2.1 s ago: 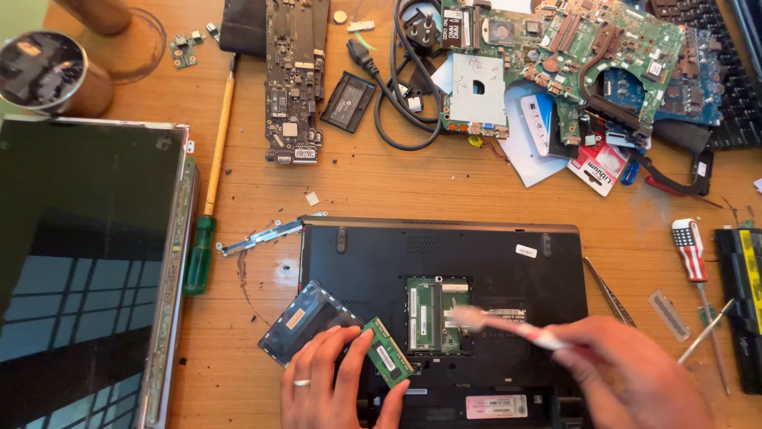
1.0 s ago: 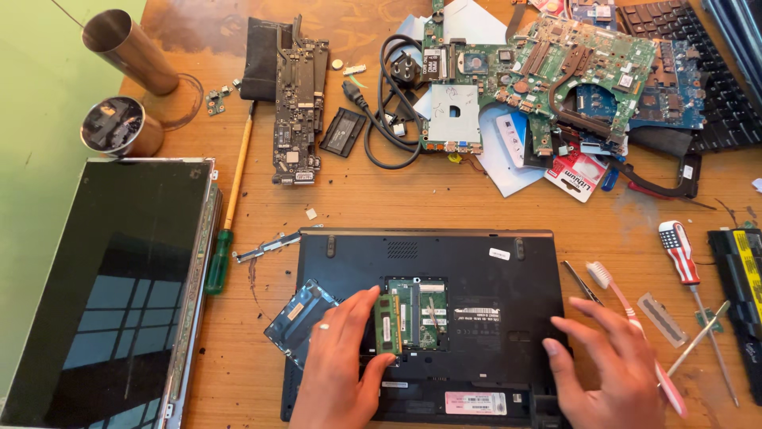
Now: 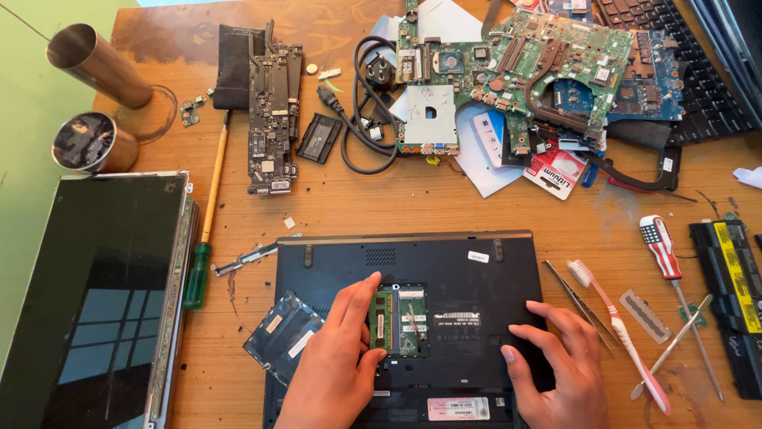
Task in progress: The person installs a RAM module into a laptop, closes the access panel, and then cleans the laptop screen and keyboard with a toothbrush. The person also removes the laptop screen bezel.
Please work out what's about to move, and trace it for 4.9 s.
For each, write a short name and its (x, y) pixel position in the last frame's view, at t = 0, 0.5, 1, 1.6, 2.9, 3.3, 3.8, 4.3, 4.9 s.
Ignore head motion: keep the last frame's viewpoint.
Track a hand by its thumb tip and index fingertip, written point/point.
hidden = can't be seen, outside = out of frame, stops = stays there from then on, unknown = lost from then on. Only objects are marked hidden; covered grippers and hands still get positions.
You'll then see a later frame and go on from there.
left hand: (375, 358)/(379, 270) (379, 359)/(379, 271) (380, 358)/(376, 277) (376, 335)/(356, 304) (377, 364)/(357, 317) (391, 378)/(370, 323) (418, 385)/(401, 326) (394, 376)/(378, 315) (318, 365)/(278, 328)

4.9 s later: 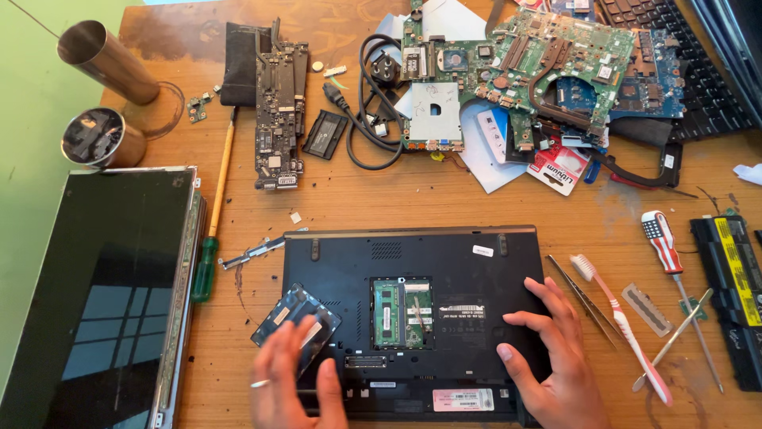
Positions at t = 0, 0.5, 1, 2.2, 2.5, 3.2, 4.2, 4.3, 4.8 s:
black RAM access panel: (295, 327) (301, 339) (378, 374) (409, 408) (408, 410) (389, 336) (389, 317) stops
left hand: (324, 356)/(285, 319) (319, 373)/(248, 327) (388, 405)/(323, 350) (405, 422)/(395, 388) (405, 427)/(395, 394) (368, 323)/(360, 291) (372, 307)/(371, 284) stops
right hand: (502, 348)/(507, 322) (508, 347)/(515, 321) (444, 402)/(439, 392) (439, 406)/(436, 393) (437, 409)/(435, 398) (428, 334)/(438, 299) (425, 326)/(435, 284) (424, 325)/(433, 286) (423, 324)/(426, 281)

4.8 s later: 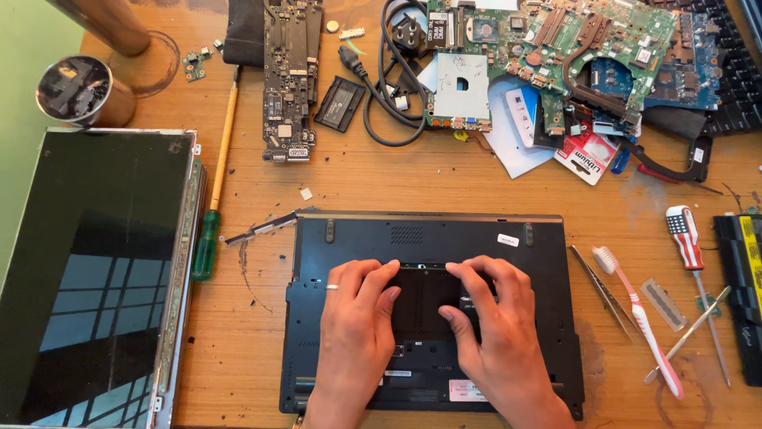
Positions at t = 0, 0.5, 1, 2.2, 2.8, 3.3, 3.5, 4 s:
black RAM access panel: (423, 303) (422, 298) (420, 295) (436, 300) (267, 320) (248, 307) (252, 306) (244, 307)
left hand: (392, 290)/(394, 265) (396, 287)/(392, 259) (398, 292)/(390, 262) (448, 290)/(431, 284) (253, 374)/(267, 350) (231, 377)/(253, 340) (233, 377)/(256, 342) (286, 347)/(259, 327)
right hand: (444, 311)/(452, 267) (443, 306)/(449, 261) (440, 307)/(445, 262) (440, 334)/(470, 265) (427, 341)/(446, 282) (427, 341)/(442, 286) (430, 339)/(444, 287) (599, 346)/(615, 322)

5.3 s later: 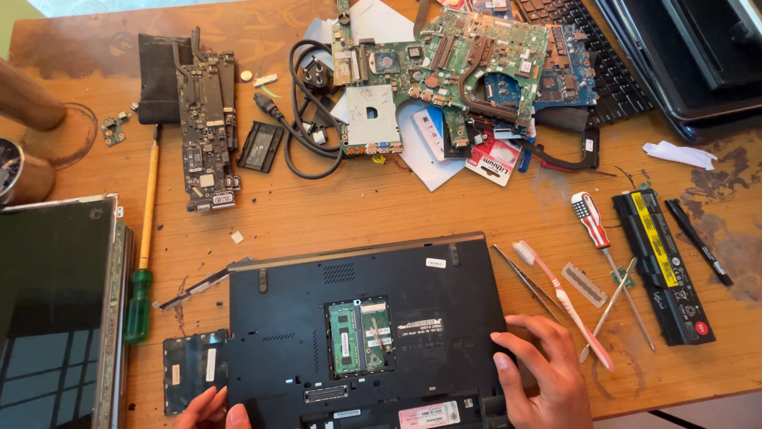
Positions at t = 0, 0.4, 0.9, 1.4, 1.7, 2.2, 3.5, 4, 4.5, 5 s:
left hand: (237, 402)/(212, 394) (236, 404)/(213, 396) (234, 404)/(210, 397) (232, 405)/(210, 399) (230, 409)/(205, 404) (464, 412)/(445, 373) (483, 400)/(457, 348) (463, 403)/(444, 362) (440, 392)/(425, 363) (440, 394)/(425, 365)
right hand: (498, 356)/(497, 338) (497, 353)/(499, 340) (498, 358)/(499, 336) (499, 357)/(501, 342) (498, 353)/(500, 340) (497, 353)/(499, 339) (499, 360)/(498, 343) (507, 357)/(525, 340) (476, 338)/(502, 281) (459, 338)/(495, 271)

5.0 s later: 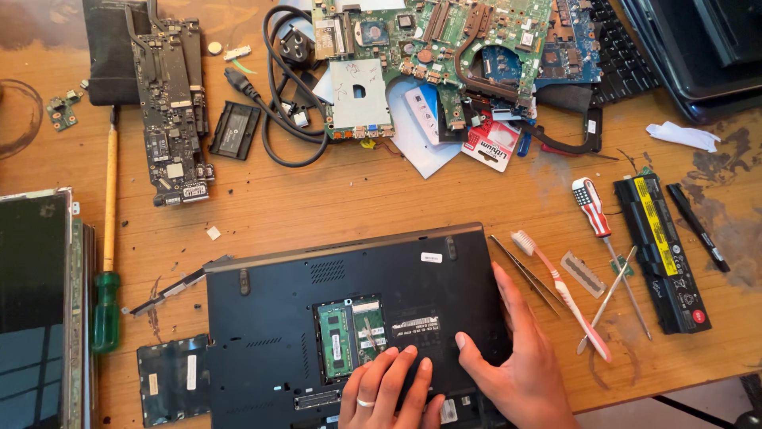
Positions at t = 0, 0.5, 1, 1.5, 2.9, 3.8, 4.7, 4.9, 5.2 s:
left hand: (439, 395)/(423, 366) (438, 394)/(423, 367) (438, 395)/(422, 367) (439, 393)/(423, 365) (466, 391)/(443, 346) (467, 402)/(456, 342) (467, 397)/(462, 340) (468, 398)/(462, 340) (480, 410)/(474, 341)
right hand: (460, 339)/(498, 268) (480, 327)/(508, 267) (462, 334)/(506, 256) (461, 339)/(504, 263) (508, 342)/(504, 330) (504, 338)/(501, 334) (502, 341)/(499, 336) (502, 341)/(499, 336) (512, 342)/(502, 328)

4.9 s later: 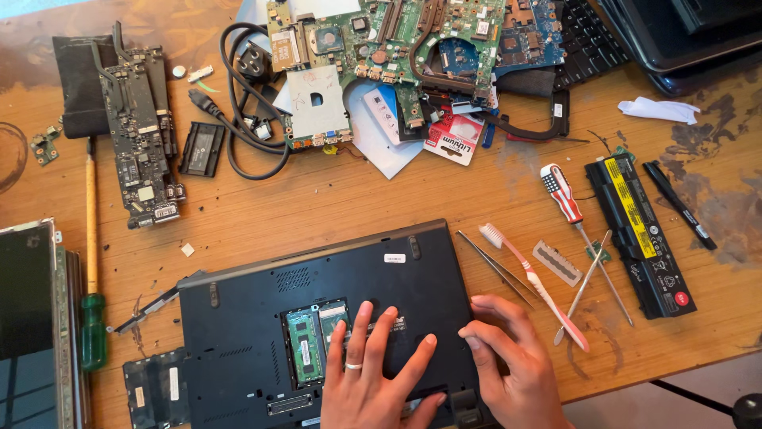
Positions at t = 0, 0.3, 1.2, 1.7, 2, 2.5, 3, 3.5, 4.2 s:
left hand: (439, 396)/(429, 339) (451, 408)/(441, 339) (473, 411)/(446, 331) (488, 414)/(457, 330) (502, 415)/(460, 333) (502, 403)/(455, 330) (509, 397)/(454, 331) (507, 398)/(454, 330) (498, 393)/(457, 332)
right hand: (469, 338)/(467, 332) (478, 338)/(468, 325) (481, 325)/(484, 283) (482, 319)/(475, 290) (485, 313)/(477, 284) (478, 297)/(474, 274) (476, 293)/(470, 289) (474, 294)/(469, 290) (502, 276)/(515, 265)

